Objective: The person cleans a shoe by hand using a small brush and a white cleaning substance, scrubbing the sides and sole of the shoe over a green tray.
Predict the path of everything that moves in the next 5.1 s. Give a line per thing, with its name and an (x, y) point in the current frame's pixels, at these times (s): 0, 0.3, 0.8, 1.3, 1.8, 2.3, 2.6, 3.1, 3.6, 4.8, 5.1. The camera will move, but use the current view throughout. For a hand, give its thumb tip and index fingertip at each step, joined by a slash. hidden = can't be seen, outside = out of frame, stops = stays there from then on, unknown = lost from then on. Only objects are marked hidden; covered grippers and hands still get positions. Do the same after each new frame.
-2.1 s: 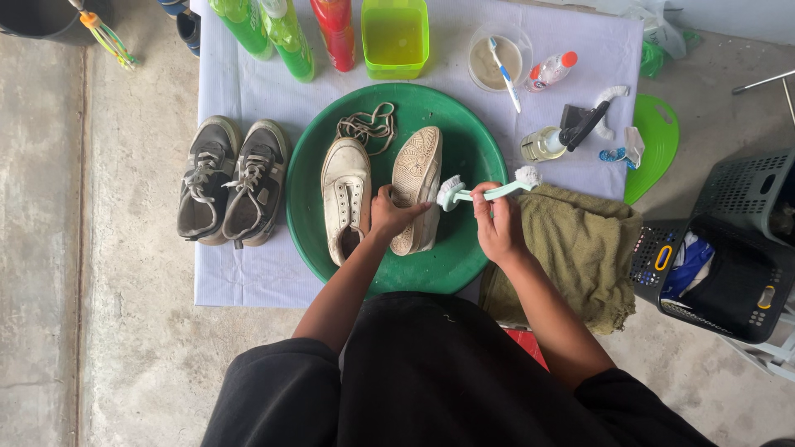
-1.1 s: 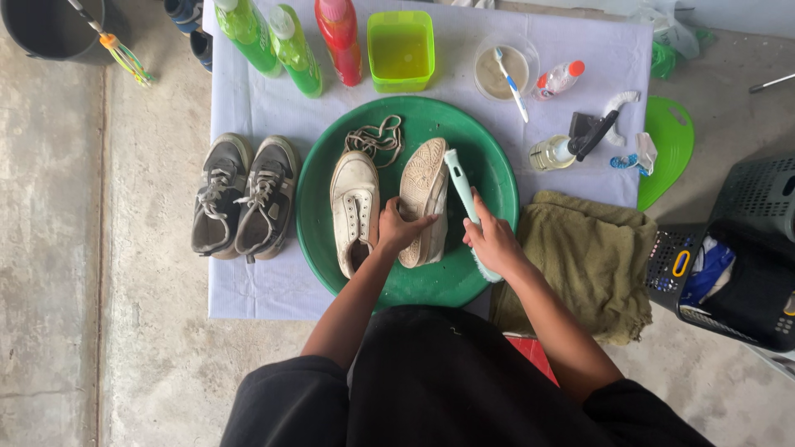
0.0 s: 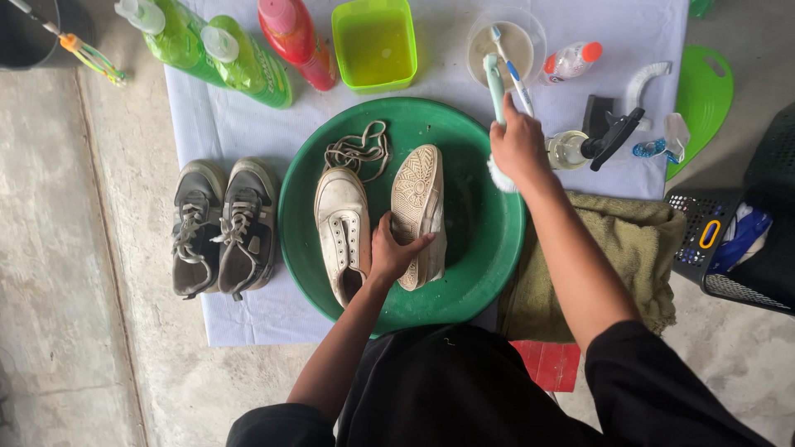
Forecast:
mint green shoe brush: (501, 119) (501, 114) (492, 119) (490, 117) (484, 116) (479, 106) (480, 115) (450, 206) (453, 264) (459, 234) (450, 265)
left hand: (431, 240)/(386, 214) (429, 243)/(387, 216) (431, 243)/(390, 215) (431, 244)/(389, 217) (429, 244)/(388, 218) (427, 240)/(385, 215) (428, 240)/(386, 214) (426, 234)/(383, 207) (424, 232)/(388, 209) (421, 226)/(399, 209) (418, 225)/(398, 205)
right hand: (495, 125)/(508, 93) (497, 113)/(505, 87) (490, 114)/(504, 88) (485, 113)/(499, 88) (484, 116)/(499, 91) (479, 108)/(495, 84) (477, 114)/(493, 86) (446, 212)/(457, 174) (450, 272)/(453, 238) (451, 241)/(455, 209) (449, 269)/(448, 233)

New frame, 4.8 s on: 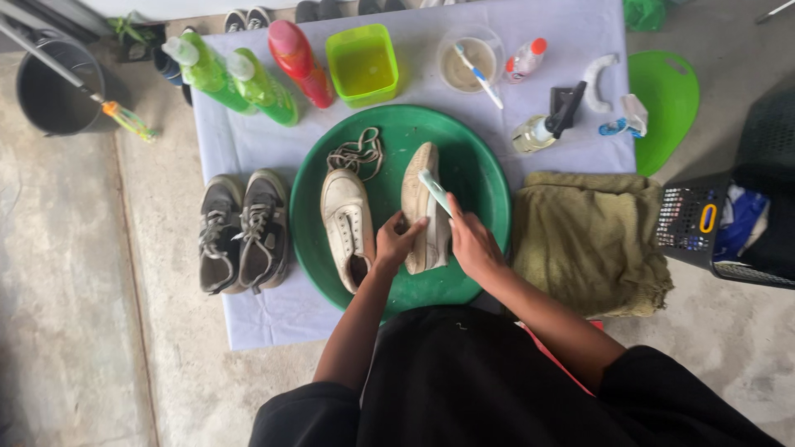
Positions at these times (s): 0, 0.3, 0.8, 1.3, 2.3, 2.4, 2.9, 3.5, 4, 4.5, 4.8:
mint green shoe brush: (457, 220) (454, 251) (458, 243) (471, 213) (461, 192) (467, 186) (475, 181) (481, 209) (478, 208) (488, 211) (488, 183)
left hand: (424, 226)/(404, 218) (421, 223)/(402, 214) (416, 222)/(404, 213) (414, 217)/(404, 209) (416, 218)/(409, 212) (416, 219)/(409, 211) (418, 220)/(409, 214) (419, 218)/(410, 210) (419, 219)/(404, 208) (430, 232)/(420, 203) (415, 237)/(420, 205)
right hand: (451, 228)/(449, 197) (454, 256)/(447, 223) (444, 240)/(439, 214) (432, 217)/(429, 202) (431, 192)/(421, 174) (431, 187)/(414, 166) (417, 188)/(414, 180) (425, 216)/(419, 205) (422, 213)/(417, 201) (437, 209)/(435, 198) (434, 180)/(435, 169)

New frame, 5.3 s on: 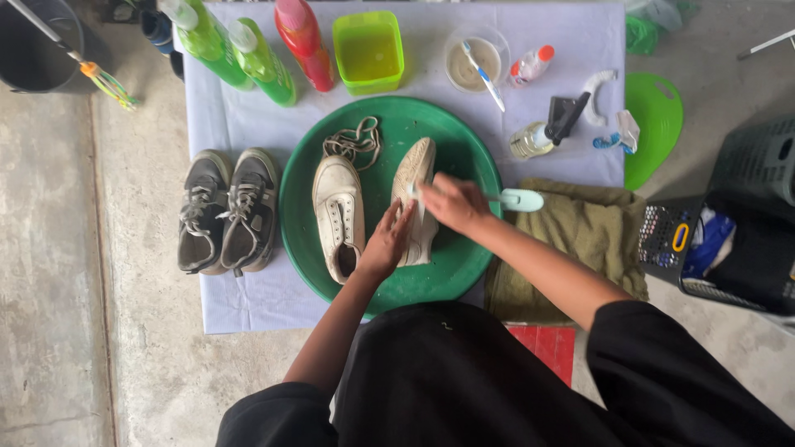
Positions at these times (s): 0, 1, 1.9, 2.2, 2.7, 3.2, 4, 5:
white sneaker: (415, 201) (415, 201) (413, 197) (417, 203) (417, 203) (417, 202) (401, 174) (416, 156)
mint green shoe brush: (477, 196) (476, 197) (483, 167) (484, 177) (481, 177) (479, 184) (463, 204) (468, 193)
left hand: (404, 234)/(412, 201) (404, 233)/(409, 200) (405, 232)/(410, 201) (404, 235)/(411, 201) (404, 233)/(409, 200) (407, 233)/(412, 201) (421, 196)/(377, 132) (441, 169)/(412, 113)
right hand: (421, 190)/(417, 178) (423, 195)/(420, 182) (431, 155)/(433, 144) (430, 165)/(432, 152) (427, 167)/(429, 153) (426, 178)/(425, 165) (434, 195)/(434, 176) (447, 169)/(449, 149)

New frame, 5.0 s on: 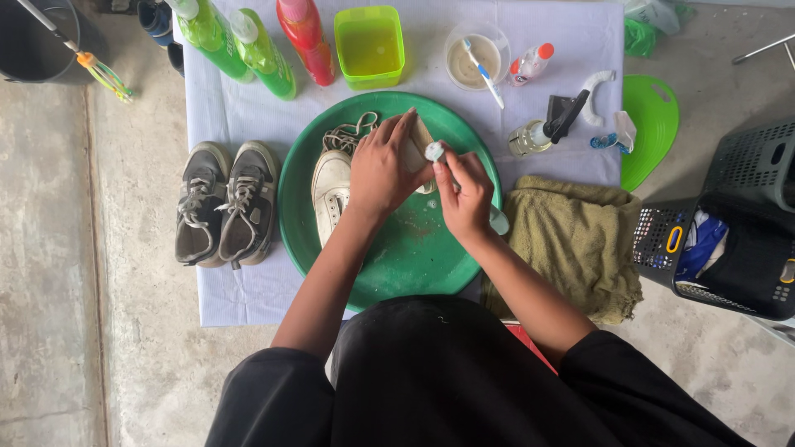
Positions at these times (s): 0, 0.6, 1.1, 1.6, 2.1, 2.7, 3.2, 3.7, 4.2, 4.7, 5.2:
white sneaker: (414, 151) (401, 161) (399, 183) (409, 183) (405, 173) (411, 163) (417, 157) (428, 169) (420, 175) (429, 180) (429, 166)
mint green shoe brush: (465, 189) (452, 218) (453, 233) (463, 228) (456, 218) (470, 226) (475, 204) (475, 202) (489, 224) (487, 222) (472, 204)
left hand: (438, 165)/(411, 108) (422, 154)/(378, 128) (425, 186)/(379, 172) (434, 173)/(389, 161) (434, 164)/(386, 151) (437, 172)/(399, 138) (437, 176)/(412, 121) (450, 188)/(436, 137) (430, 199)/(423, 145) (444, 213)/(446, 159) (434, 196)/(431, 165)
right hand: (444, 164)/(446, 145) (438, 166)/(437, 161) (434, 182)/(431, 179) (446, 175)/(443, 167) (449, 173)/(447, 166) (447, 177)/(450, 184) (443, 176)/(449, 155) (449, 176)/(456, 153) (471, 206)/(472, 192) (445, 204)/(449, 184) (448, 190)/(446, 179)

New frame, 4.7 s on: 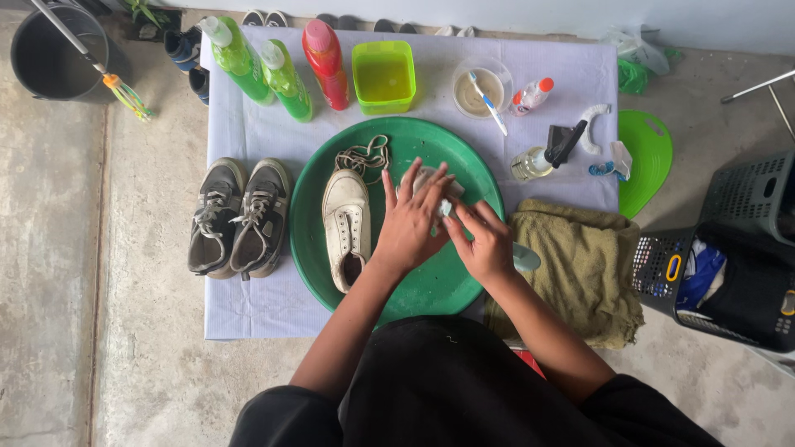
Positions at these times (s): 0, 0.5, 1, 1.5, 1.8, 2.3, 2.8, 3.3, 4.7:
white sneaker: (432, 194) (433, 180) (422, 183) (425, 180) (432, 175) (433, 184) (427, 182) (431, 179) (413, 167)
mint green shoe brush: (488, 236) (474, 218) (530, 229) (511, 229) (499, 228) (521, 218) (522, 223) (528, 227) (457, 255)
left hand: (446, 226)/(450, 174) (437, 209)/(435, 179) (434, 207)/(419, 190) (433, 205)/(425, 181) (429, 203)/(429, 178) (435, 207)/(428, 183) (439, 213)/(431, 188) (432, 207)/(424, 184) (430, 183)/(399, 150)
right hand: (447, 217)/(452, 198) (451, 203)/(449, 193) (452, 196)/(461, 178) (443, 197)/(451, 181) (444, 200)/(452, 185) (459, 190)/(467, 177) (447, 196)/(455, 186) (457, 193)/(463, 186) (438, 212)/(439, 206)

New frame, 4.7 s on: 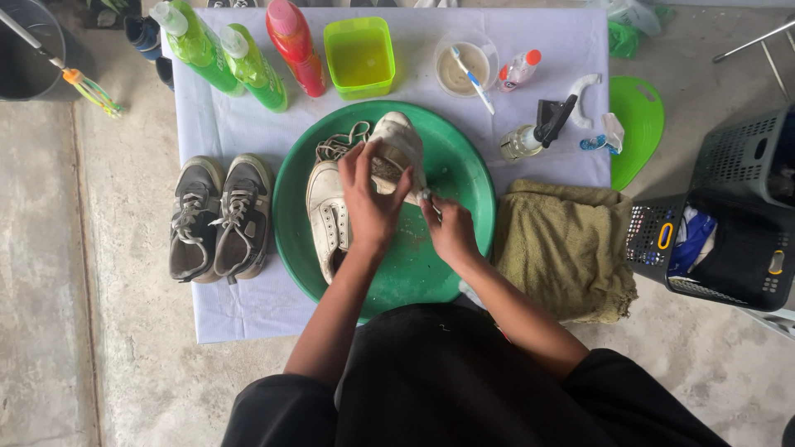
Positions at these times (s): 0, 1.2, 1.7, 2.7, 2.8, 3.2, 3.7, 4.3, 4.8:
white sneaker: (396, 155) (421, 194) (413, 199) (412, 206) stops
mint green shoe brush: (447, 242) (464, 224) (456, 227) (483, 271) (479, 237) (478, 262) (470, 228) (476, 223) (474, 223)
left hand: (415, 171)/(380, 138) (416, 232)/(393, 210) (429, 218)/(400, 185) (422, 216)/(402, 186) (420, 215)/(404, 186) (419, 214)/(403, 187) (417, 214)/(401, 185) (414, 210)/(397, 184) (414, 211)/(392, 188)
right hand: (426, 199)/(426, 192) (438, 202)/(441, 196) (428, 194)/(430, 189) (431, 253)/(429, 236) (431, 219)/(431, 201) (429, 246)/(426, 229) (418, 209)/(418, 195) (422, 207)/(422, 193) (423, 205)/(421, 188)

